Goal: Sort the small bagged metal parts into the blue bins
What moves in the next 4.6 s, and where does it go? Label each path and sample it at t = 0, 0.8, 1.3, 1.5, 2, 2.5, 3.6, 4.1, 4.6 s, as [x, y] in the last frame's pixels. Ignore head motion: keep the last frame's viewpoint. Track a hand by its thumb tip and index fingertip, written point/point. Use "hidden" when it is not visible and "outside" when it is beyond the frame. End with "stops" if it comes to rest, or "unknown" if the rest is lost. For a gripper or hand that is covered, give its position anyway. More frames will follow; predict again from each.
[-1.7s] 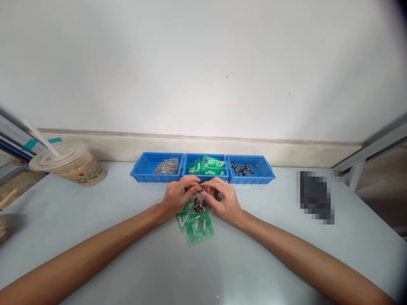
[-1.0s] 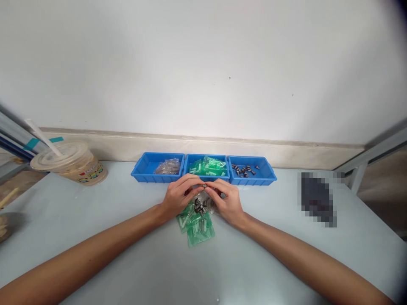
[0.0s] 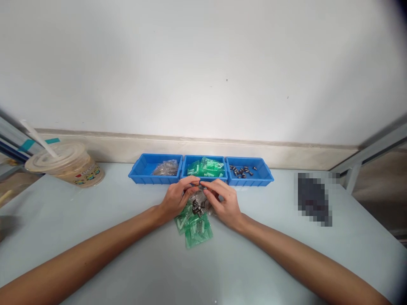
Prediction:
small dark metal part: [201, 186] [203, 187] [211, 176] hidden hidden hidden hidden hidden hidden
left hand: [196, 189]/[198, 180] [200, 189]/[202, 187] [195, 185]/[200, 189] [195, 186]/[200, 190] [194, 184]/[200, 186] [192, 183]/[198, 182] [192, 182]/[198, 181] [197, 185]/[200, 183] [199, 189]/[204, 186]
right hand: [207, 191]/[201, 185] [207, 190]/[204, 189] [215, 174]/[220, 187] [231, 159]/[240, 174] [223, 188]/[225, 191] [207, 219]/[209, 216] [205, 190]/[201, 187] [206, 189]/[204, 186] [207, 187]/[200, 189]

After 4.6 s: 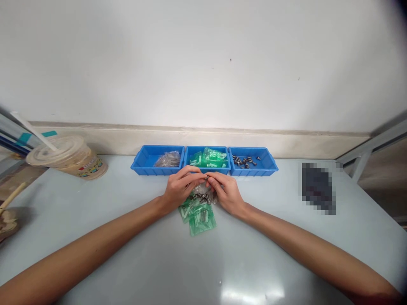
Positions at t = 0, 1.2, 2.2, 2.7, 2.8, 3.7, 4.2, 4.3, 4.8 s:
right hand: [209, 178]/[202, 180] [209, 180]/[203, 183] [210, 181]/[207, 184] [211, 179]/[210, 190] [211, 180]/[208, 188] [207, 186]/[204, 182] stops

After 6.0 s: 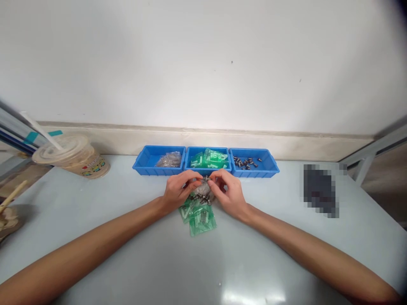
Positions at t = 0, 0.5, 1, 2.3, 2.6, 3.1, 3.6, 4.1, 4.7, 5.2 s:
small clear plastic bag: hidden hidden [216, 194] [207, 183] [206, 183] [206, 181] stops
right hand: [211, 180]/[211, 182] [235, 154]/[239, 159] [215, 181]/[217, 184] [211, 184]/[213, 186] [210, 184]/[212, 185] [211, 183]/[212, 184] [212, 180]/[208, 178] [214, 181]/[210, 179] [215, 181]/[208, 183] [211, 182]/[209, 184]

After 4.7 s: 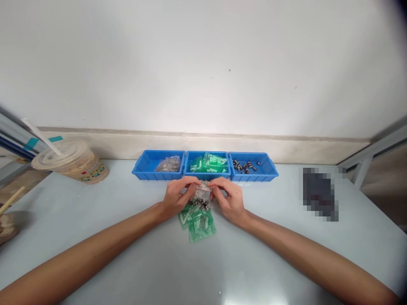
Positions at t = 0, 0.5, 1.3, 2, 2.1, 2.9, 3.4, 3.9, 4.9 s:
small clear plastic bag: [204, 186] [203, 184] [174, 155] hidden hidden hidden hidden hidden hidden
left hand: [194, 184]/[201, 184] [195, 185]/[199, 177] [179, 156]/[179, 155] [194, 179]/[198, 176] [197, 180]/[200, 177] [200, 185]/[203, 182] [197, 184]/[204, 181] [199, 189]/[196, 196] [198, 184]/[200, 182]
right hand: [215, 186]/[208, 188] [211, 187]/[208, 189] [214, 183]/[209, 186] [206, 189]/[204, 190] [208, 185]/[207, 183] [208, 184]/[207, 190] [210, 186]/[206, 183] [206, 191]/[204, 189] [212, 183]/[208, 185]

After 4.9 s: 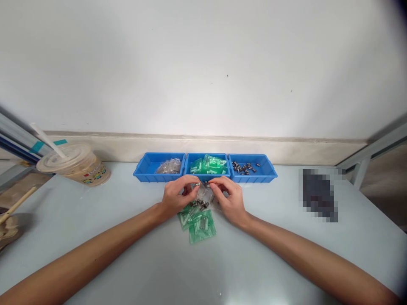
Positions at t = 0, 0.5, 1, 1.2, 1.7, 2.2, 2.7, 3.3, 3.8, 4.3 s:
small clear plastic bag: hidden hidden hidden [218, 203] [218, 203] [205, 185] [203, 189] [203, 188] [203, 184] [205, 188]
left hand: [198, 186]/[200, 184] [200, 190]/[204, 187] [198, 190]/[201, 192] [197, 186]/[201, 190] [194, 183]/[200, 188] [203, 189]/[202, 187] [202, 190]/[200, 192] [201, 189]/[203, 189] [204, 191]/[202, 193] [202, 188]/[203, 186]
right hand: [212, 184]/[208, 186] [208, 191]/[205, 188] [211, 189]/[211, 193] [230, 160]/[235, 175] [219, 200]/[223, 195] [209, 184]/[207, 183] [207, 190]/[207, 194] [207, 190]/[207, 191] [210, 187]/[210, 194] [210, 188]/[206, 190]

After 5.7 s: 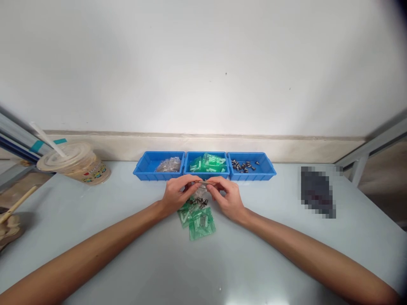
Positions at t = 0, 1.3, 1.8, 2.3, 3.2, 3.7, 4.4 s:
small clear plastic bag: [203, 186] [202, 187] [199, 184] [174, 156] hidden hidden hidden
left hand: [199, 184]/[201, 183] [200, 188]/[201, 190] [203, 186]/[204, 184] [175, 154]/[173, 150] [187, 167]/[193, 168] [194, 180]/[199, 181] [194, 181]/[200, 182]
right hand: [209, 187]/[206, 185] [209, 187]/[207, 190] [209, 186]/[208, 189] [209, 187]/[202, 189] [207, 201]/[211, 205] [213, 197]/[215, 200] [214, 199]/[211, 200]

